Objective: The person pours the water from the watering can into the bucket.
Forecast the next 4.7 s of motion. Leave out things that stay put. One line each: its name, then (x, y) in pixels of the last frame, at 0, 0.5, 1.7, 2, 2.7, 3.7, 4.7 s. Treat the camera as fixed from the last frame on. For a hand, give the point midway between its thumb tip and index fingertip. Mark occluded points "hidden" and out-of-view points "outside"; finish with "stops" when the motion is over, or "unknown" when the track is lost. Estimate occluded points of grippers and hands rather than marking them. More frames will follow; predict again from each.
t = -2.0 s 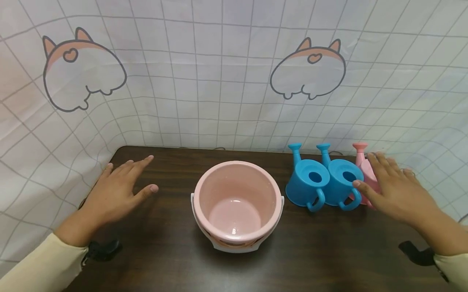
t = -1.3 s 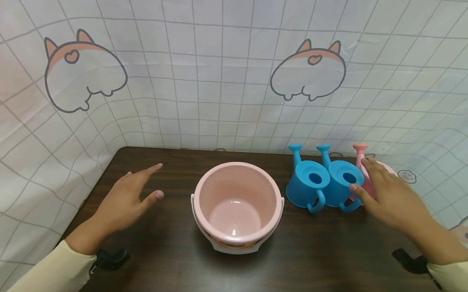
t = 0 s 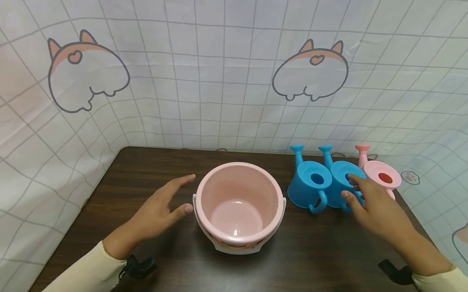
left hand: (196, 189) (202, 191) (207, 193) stops
right hand: (339, 183) (333, 185) (317, 195) (316, 198) (317, 200) (315, 201) (329, 193)

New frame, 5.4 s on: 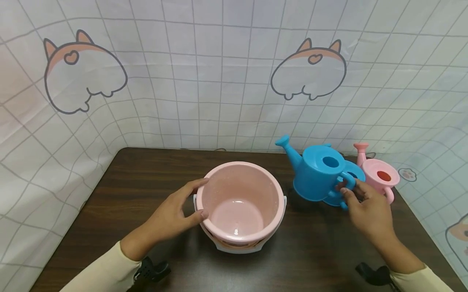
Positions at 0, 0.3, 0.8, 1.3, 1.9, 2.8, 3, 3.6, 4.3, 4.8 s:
blue watering can: (318, 174) (321, 172) (322, 172) (319, 175) (316, 181) (310, 185) (309, 184) (306, 181) stops
right hand: (338, 183) (343, 180) (349, 176) (347, 178) (345, 180) (342, 180) (340, 179) (336, 174) stops

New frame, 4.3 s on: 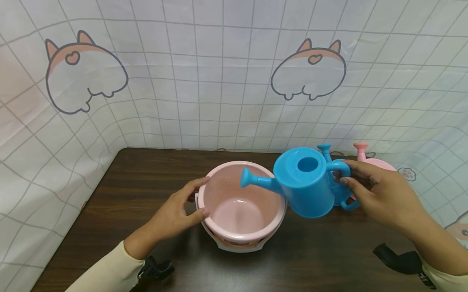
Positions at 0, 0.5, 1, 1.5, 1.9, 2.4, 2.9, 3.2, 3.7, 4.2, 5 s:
right hand: (335, 173) (334, 170) (334, 170) (333, 167) (332, 166) (331, 165) (330, 165) (330, 164) (327, 162) stops

